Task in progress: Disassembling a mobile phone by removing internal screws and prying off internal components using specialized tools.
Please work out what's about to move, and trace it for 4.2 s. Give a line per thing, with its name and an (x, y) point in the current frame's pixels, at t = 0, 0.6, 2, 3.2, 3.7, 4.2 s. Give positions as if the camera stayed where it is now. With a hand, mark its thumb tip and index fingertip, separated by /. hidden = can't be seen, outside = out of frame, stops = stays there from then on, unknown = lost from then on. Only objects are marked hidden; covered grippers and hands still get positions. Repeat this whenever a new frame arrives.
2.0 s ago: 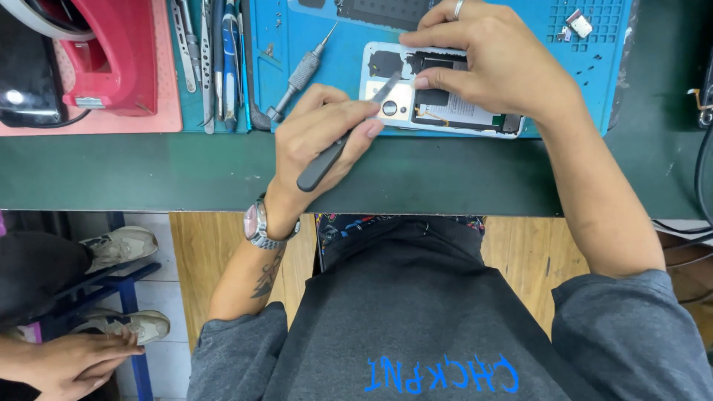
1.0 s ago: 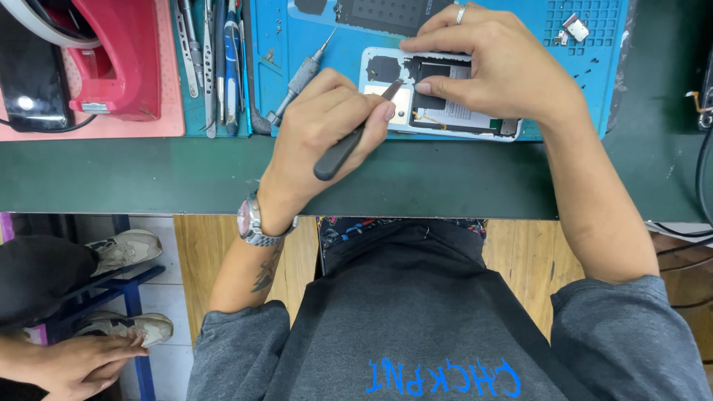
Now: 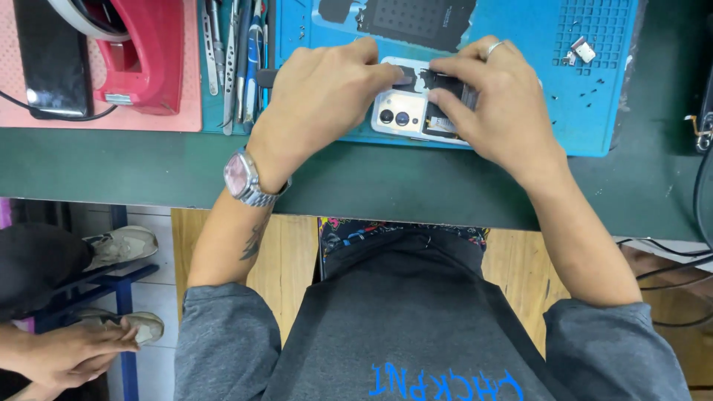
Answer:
black-handled pry tool: (332, 78) (338, 81) (346, 84) hidden hidden hidden
left hand: (379, 80)/(390, 78) (391, 75)/(372, 88) (399, 64)/(387, 73) (374, 86)/(376, 82) (361, 99)/(373, 91) (355, 100)/(369, 95)
right hand: (434, 93)/(436, 62) (433, 89)/(431, 69) (429, 79)/(427, 60) (428, 40)/(426, 44) (408, 52)/(399, 47) (409, 52)/(398, 45)

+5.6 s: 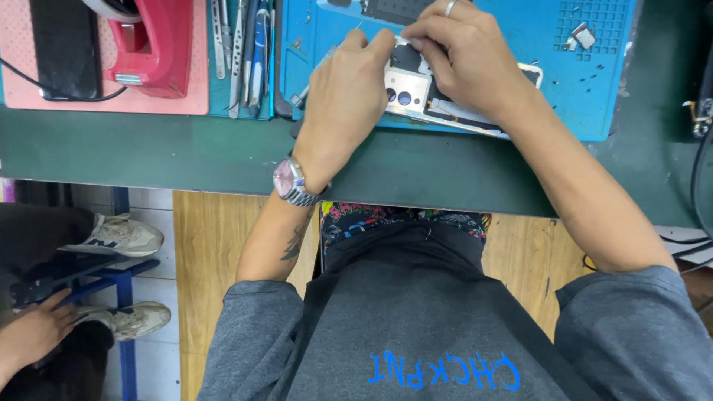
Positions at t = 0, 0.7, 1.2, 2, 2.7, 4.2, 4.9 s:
black-handled pry tool: hidden (337, 67) (330, 53) (338, 71) (309, 37) (324, 17) (327, 28)
left hand: (364, 68)/(376, 62) (367, 49)/(374, 56) (367, 40)/(372, 50) (371, 50)/(381, 47) (361, 28)/(366, 24) (382, 21)/(359, 46) (359, 36)/(355, 59)
right hand: (418, 36)/(406, 33) (418, 39)/(406, 33) (418, 38)/(408, 33) (417, 36)/(405, 30) (425, 29)/(407, 26) (431, 63)/(434, 39) (431, 61)/(431, 41)

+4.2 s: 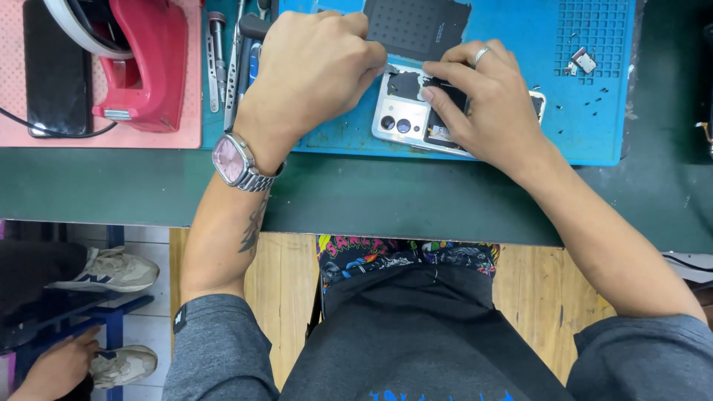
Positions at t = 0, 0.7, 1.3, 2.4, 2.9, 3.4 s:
black-handled pry tool: (314, 48) (318, 59) (334, 64) (323, 84) (323, 70) (330, 64)
left hand: (374, 50)/(352, 75) (351, 66)/(348, 89) (373, 63)/(367, 87) (377, 96)/(375, 94) (366, 76)/(377, 60) (377, 63)/(374, 74)
right hand: (427, 91)/(428, 67) (426, 89)/(425, 68) (424, 88)/(421, 67) (475, 53)/(479, 64) (394, 122)/(408, 77) (396, 121)/(408, 80)

